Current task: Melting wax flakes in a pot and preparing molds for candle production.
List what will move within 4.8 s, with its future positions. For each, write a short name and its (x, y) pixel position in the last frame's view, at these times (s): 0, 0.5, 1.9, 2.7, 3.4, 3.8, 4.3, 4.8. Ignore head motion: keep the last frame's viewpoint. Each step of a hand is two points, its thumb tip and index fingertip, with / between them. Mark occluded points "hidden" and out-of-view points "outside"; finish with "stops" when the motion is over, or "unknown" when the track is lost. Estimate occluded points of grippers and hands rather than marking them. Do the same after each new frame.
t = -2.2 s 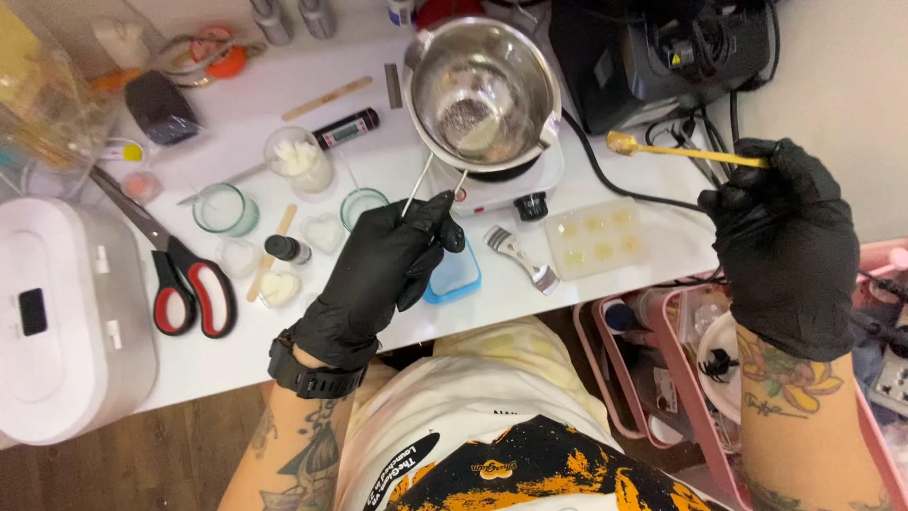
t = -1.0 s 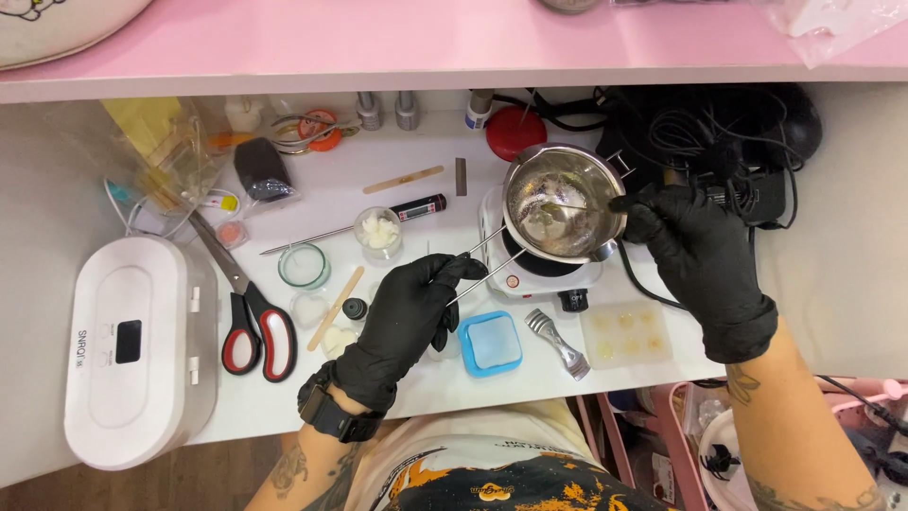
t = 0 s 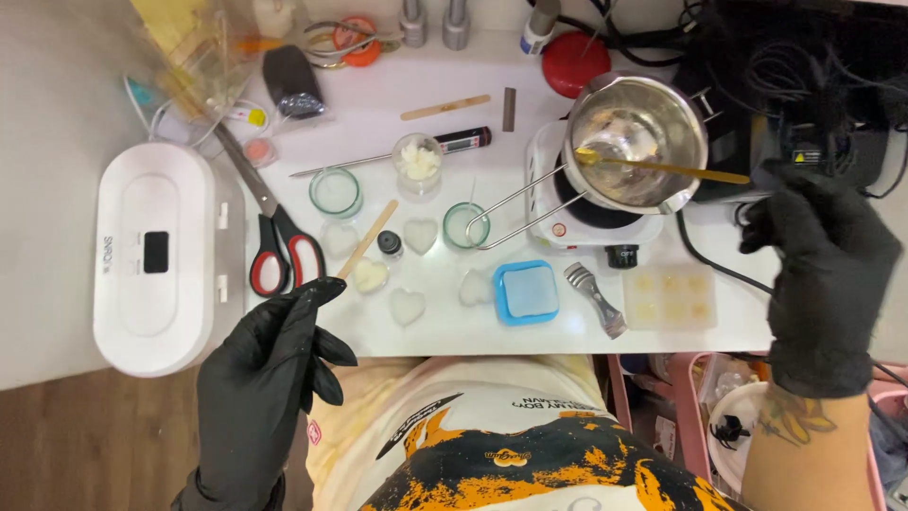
clear heart mold with white wax: (407, 305) (407, 305) (411, 327) (430, 359) (432, 337) (434, 327) (457, 320) (474, 342)
left hand: (308, 312)/(331, 293) (333, 329)/(320, 307) (374, 343)/(394, 331) (413, 338)/(435, 328) (448, 329)/(460, 318) (452, 316)/(463, 296) (445, 282)/(496, 291) (455, 300)/(507, 321)

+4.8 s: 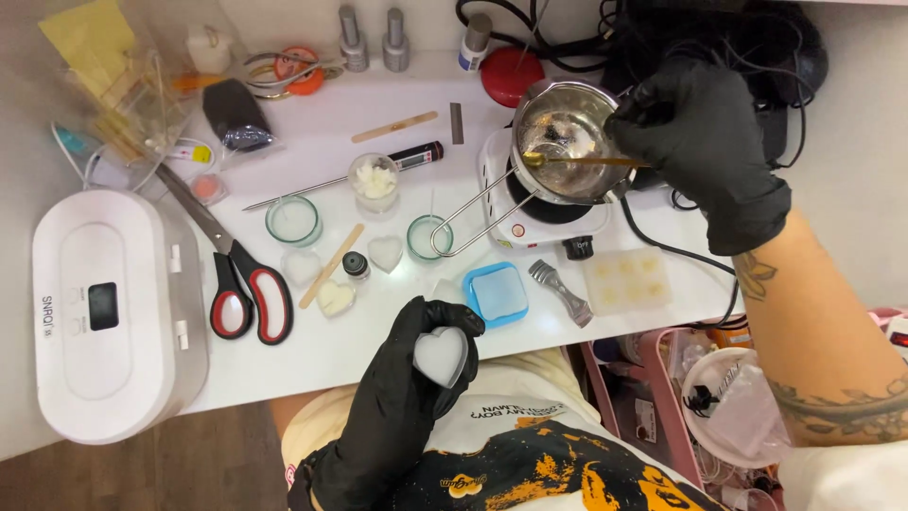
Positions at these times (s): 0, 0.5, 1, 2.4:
clear heart mold with white wax: (441, 355) (443, 356) (414, 373) (352, 376)
left hand: (418, 316)/(474, 331) (421, 308)/(476, 336) (417, 342)/(437, 351) (372, 372)/(332, 318)
right hand: (616, 131)/(626, 118) (607, 139)/(603, 118) (636, 264)/(634, 250) (534, 346)/(514, 312)

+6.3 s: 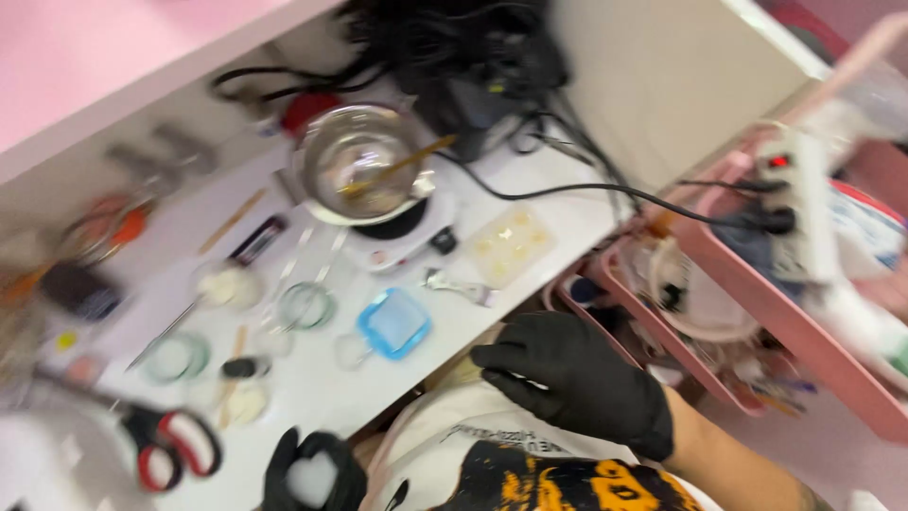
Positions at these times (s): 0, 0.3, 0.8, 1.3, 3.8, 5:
clear heart mold with white wax: hidden (311, 493) outside outside (263, 503) (246, 446)
right hand: (492, 381)/(480, 360) (447, 376)/(418, 361) (438, 296)/(406, 285) (412, 308)/(377, 306) (465, 255)/(436, 249) (335, 467)/(246, 462)

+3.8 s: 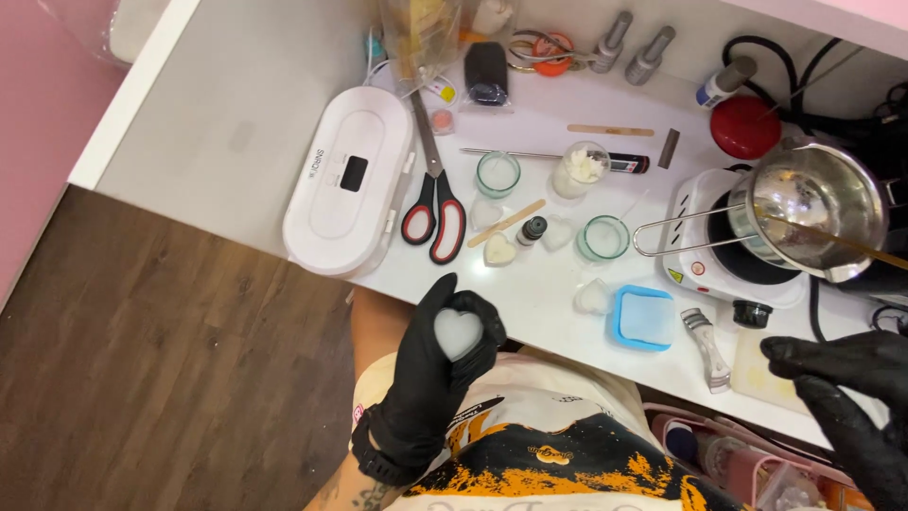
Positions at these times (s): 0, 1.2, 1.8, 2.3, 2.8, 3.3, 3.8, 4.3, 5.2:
clear heart mold with white wax: (457, 332) (537, 306) (546, 308) (544, 307) (551, 317) (551, 332) (570, 356) (595, 336) (576, 366)
left hand: (474, 310)/(480, 308) (506, 254)/(579, 290) (512, 250)/(593, 279) (522, 261)/(589, 269) (524, 253)/(610, 284) (540, 263)/(620, 273) (563, 320)/(594, 246) (585, 379)/(580, 279) (564, 370)/(563, 343)
right hand: (788, 384)/(768, 351) (558, 388)/(536, 319) (563, 360)/(548, 310) (562, 361)/(560, 308) (576, 366)/(577, 334) (613, 345)/(616, 309) (570, 372)/(570, 327) (597, 363)/(617, 321) (581, 402)/(593, 357)

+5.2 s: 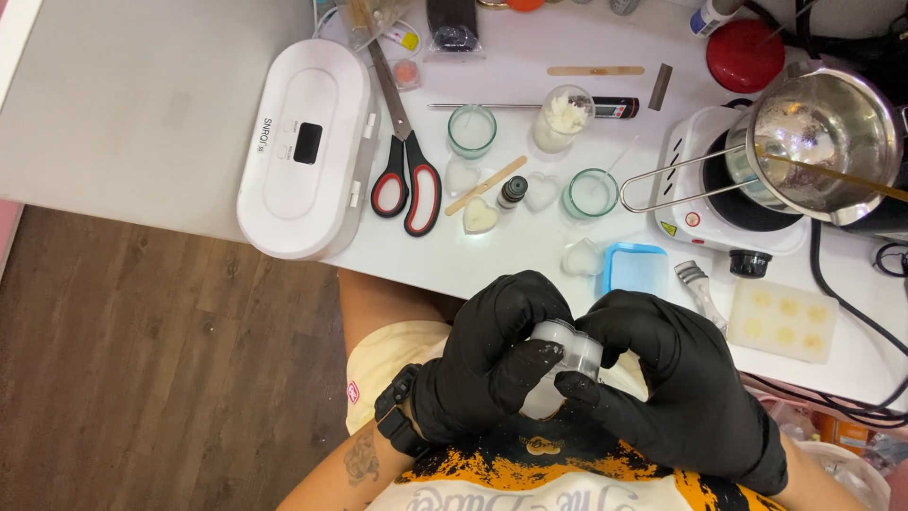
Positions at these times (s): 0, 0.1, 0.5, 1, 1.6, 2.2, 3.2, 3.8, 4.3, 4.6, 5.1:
clear heart mold with white wax: (567, 351) (569, 350) (574, 350) (577, 301) (520, 276) (526, 246) stops
glass cup of wax flakes: (563, 118) (563, 118) (563, 118) (563, 118) (563, 118) (563, 118) (563, 118) (571, 136) (634, 127) (852, 301) (807, 359)
left hand: (554, 355)/(554, 324) (556, 353)/(556, 324) (560, 324)/(558, 325) (557, 296)/(556, 318) (516, 290)/(512, 302) (500, 234)/(485, 251) (435, 195)/(429, 157) (548, 157)/(563, 117) (581, 150)/(592, 119) (678, 293)/(750, 207) (794, 419)/(846, 314)
right hand: (575, 385)/(588, 337) (575, 385)/(588, 336) (577, 388)/(586, 332) (593, 316)/(577, 306) (533, 283)/(531, 265) (622, 291)/(605, 271) (593, 290)/(590, 265) (649, 341)/(654, 314) (661, 355)/(669, 330) (716, 362)/(754, 295) (724, 390)/(712, 322)

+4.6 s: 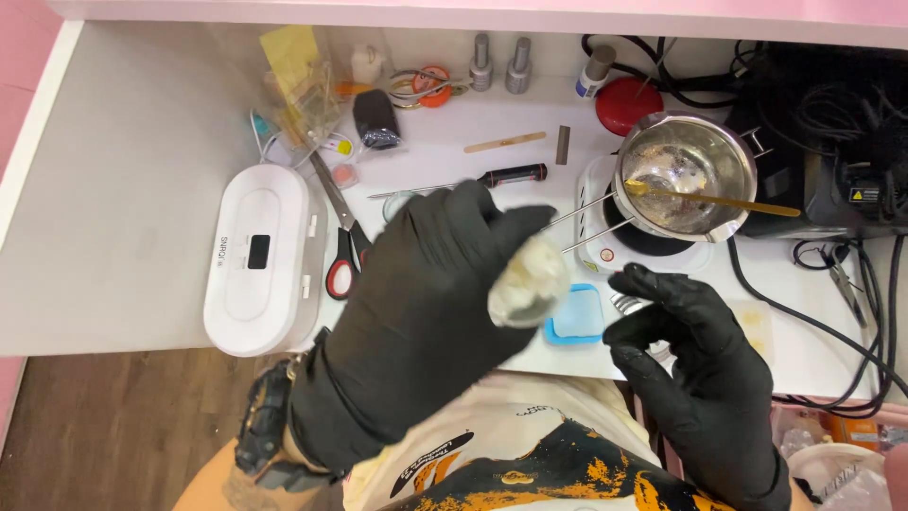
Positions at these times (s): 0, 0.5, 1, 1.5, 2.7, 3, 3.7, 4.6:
glass cup of wax flakes: (526, 281) (642, 326) (694, 367) (698, 339) (718, 136) (712, 135) (718, 134) (704, 153)
left hand: (535, 297)/(542, 222) (675, 386)/(668, 286) (706, 416)/(716, 324) (721, 397)/(720, 309) (723, 189)/(723, 115) (704, 182)/(709, 117) (696, 188)/(743, 92) (684, 199)/(685, 140)
right hand: (627, 351)/(641, 284) (651, 376)/(640, 316) (699, 393)/(693, 350) (713, 331)/(718, 304) (744, 120)/(741, 116) (736, 112)/(727, 113) (757, 115)/(751, 115) (730, 160)/(721, 156)

